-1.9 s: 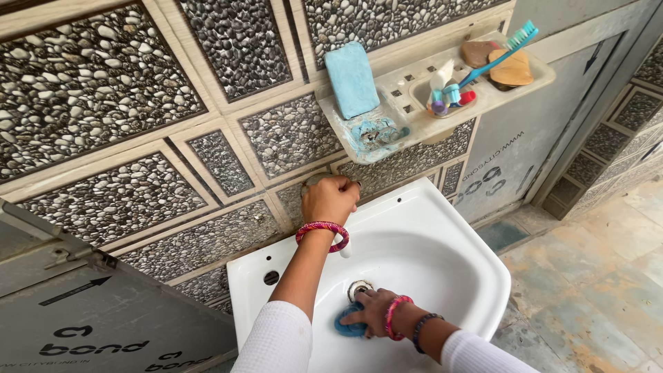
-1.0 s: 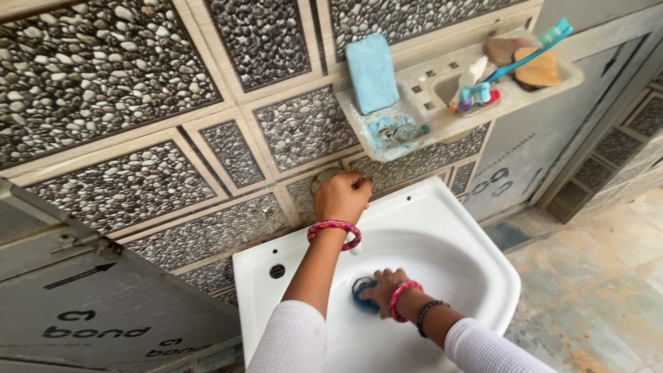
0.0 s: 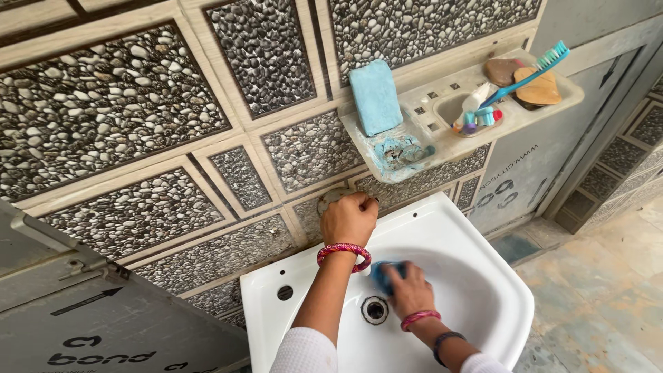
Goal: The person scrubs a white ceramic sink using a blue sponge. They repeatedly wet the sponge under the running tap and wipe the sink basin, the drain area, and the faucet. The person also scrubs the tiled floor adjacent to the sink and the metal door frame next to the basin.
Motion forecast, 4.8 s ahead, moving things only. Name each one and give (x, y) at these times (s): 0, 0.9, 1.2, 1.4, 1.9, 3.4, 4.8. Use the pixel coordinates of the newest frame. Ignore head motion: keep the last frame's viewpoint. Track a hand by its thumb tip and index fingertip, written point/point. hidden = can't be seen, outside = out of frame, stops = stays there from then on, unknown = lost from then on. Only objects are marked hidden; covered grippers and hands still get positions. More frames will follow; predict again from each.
blue oval scrubber: (390, 277) hidden hidden hidden (394, 268) (388, 290) (365, 307)
right hand: (393, 298)/(384, 268) (326, 367)/(316, 352) (332, 369)/(318, 355) (334, 342)/(320, 321) (385, 288)/(401, 255) (394, 315)/(381, 287) (352, 330)/(331, 311)

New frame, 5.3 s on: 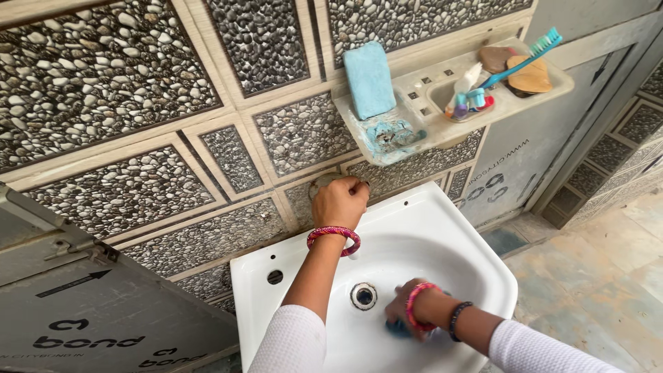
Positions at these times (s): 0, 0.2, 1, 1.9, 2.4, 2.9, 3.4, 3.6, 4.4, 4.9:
blue oval scrubber: (404, 324) (371, 357) (344, 271) (348, 271) (403, 260) (435, 290) (370, 279) (370, 284) (334, 364) (340, 354)
right hand: (423, 342)/(391, 320) (375, 367)/(350, 349) (328, 279)/(338, 253) (341, 281)/(361, 248) (399, 272)/(381, 253) (435, 307)/(432, 294) (381, 302)/(369, 277) (384, 302)/(369, 284) outside/(311, 345) (327, 350)/(327, 335)

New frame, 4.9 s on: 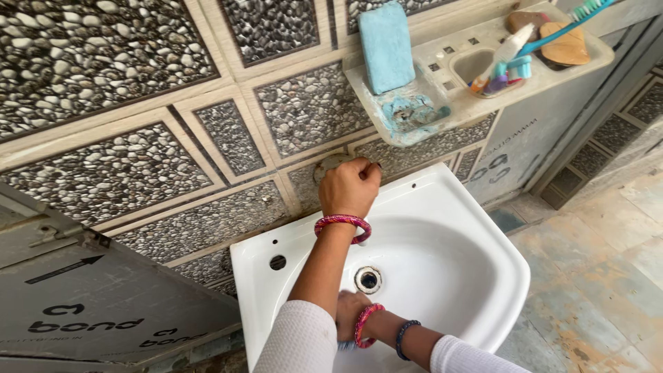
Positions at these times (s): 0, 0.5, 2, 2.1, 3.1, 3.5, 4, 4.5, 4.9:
blue oval scrubber: (343, 340) (429, 310) (355, 327) (345, 339) (435, 276) (384, 245) (418, 268) (451, 195) (416, 202)
right hand: (329, 336)/(329, 321) (415, 322)/(416, 293) (363, 348)/(347, 318) (347, 350)/(330, 323) (452, 296)/(444, 275) (393, 260)/(385, 259) (438, 285)/(418, 266) (444, 215)/(452, 187) (405, 224)/(416, 192)

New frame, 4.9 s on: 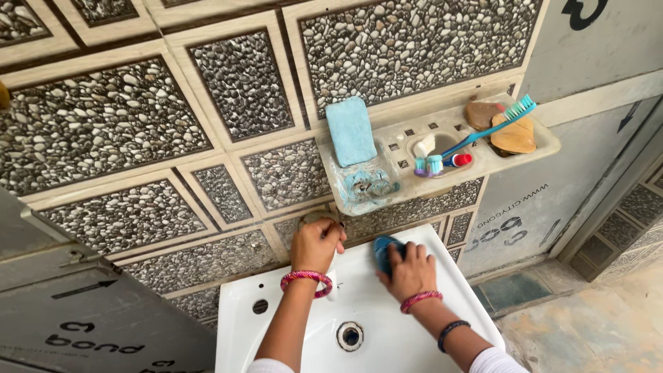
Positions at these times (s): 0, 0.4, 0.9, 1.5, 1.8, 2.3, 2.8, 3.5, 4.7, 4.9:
blue oval scrubber: (391, 256) (390, 246) (381, 248) (398, 250) (434, 269) (460, 309) (428, 254) (452, 313) (406, 351) (397, 349)
left hand: (338, 224)/(343, 237) (335, 221)/(341, 234) (334, 224)/(338, 236) (337, 222)/(342, 237) (342, 229)/(342, 214) (343, 229)/(332, 229) (349, 225)/(338, 229) stops
right hand: (378, 276)/(392, 246) (385, 267)/(396, 238) (370, 265)/(385, 239) (395, 271)/(402, 244) (434, 294)/(433, 259) (459, 338)/(455, 295) (422, 274)/(428, 246) (453, 343)/(447, 302) outside/(414, 350) (398, 370)/(404, 343)

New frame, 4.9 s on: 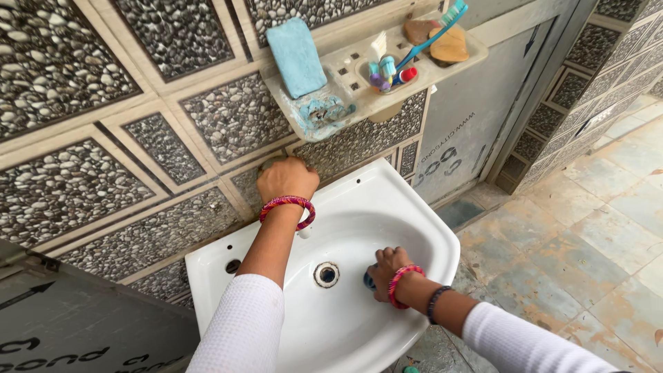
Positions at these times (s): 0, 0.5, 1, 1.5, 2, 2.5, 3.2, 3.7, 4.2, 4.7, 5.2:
blue oval scrubber: (374, 279) (317, 342) (362, 291) (350, 302) (339, 312) (326, 324) (279, 332) (250, 336) (248, 316) (246, 293) (244, 269)
right hand: (379, 296)/(379, 272) (314, 359)/(316, 332) (363, 308)/(362, 283) (314, 352)/(301, 341) (318, 336)/(304, 323) (340, 337)/(314, 331) (297, 262)/(313, 233) (297, 304)/(288, 286) (312, 266)/(310, 247) (296, 275)/(298, 248) (256, 287)/(247, 259)

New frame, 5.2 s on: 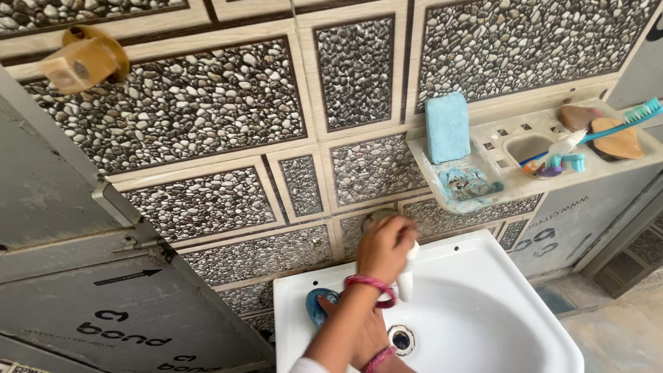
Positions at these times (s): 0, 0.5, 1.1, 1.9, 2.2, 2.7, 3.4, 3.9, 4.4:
blue oval scrubber: (323, 308) (379, 275) (331, 284) (300, 364) outside (281, 292) outside (266, 309) (279, 367)
left hand: (414, 229)/(414, 228) (259, 287)/(266, 280) (211, 342)/(219, 331) (207, 355)/(213, 342) (198, 357)/(205, 344) (168, 368)/(172, 354) (169, 359)/(173, 347) (176, 363)/(181, 350) outside/(187, 367)
right hand: (330, 331)/(328, 299) (367, 295)/(378, 264) (321, 308)/(325, 274) outside/(284, 354) outside (281, 314)/(271, 288) outside (273, 329)/(258, 305) outside/(266, 365)

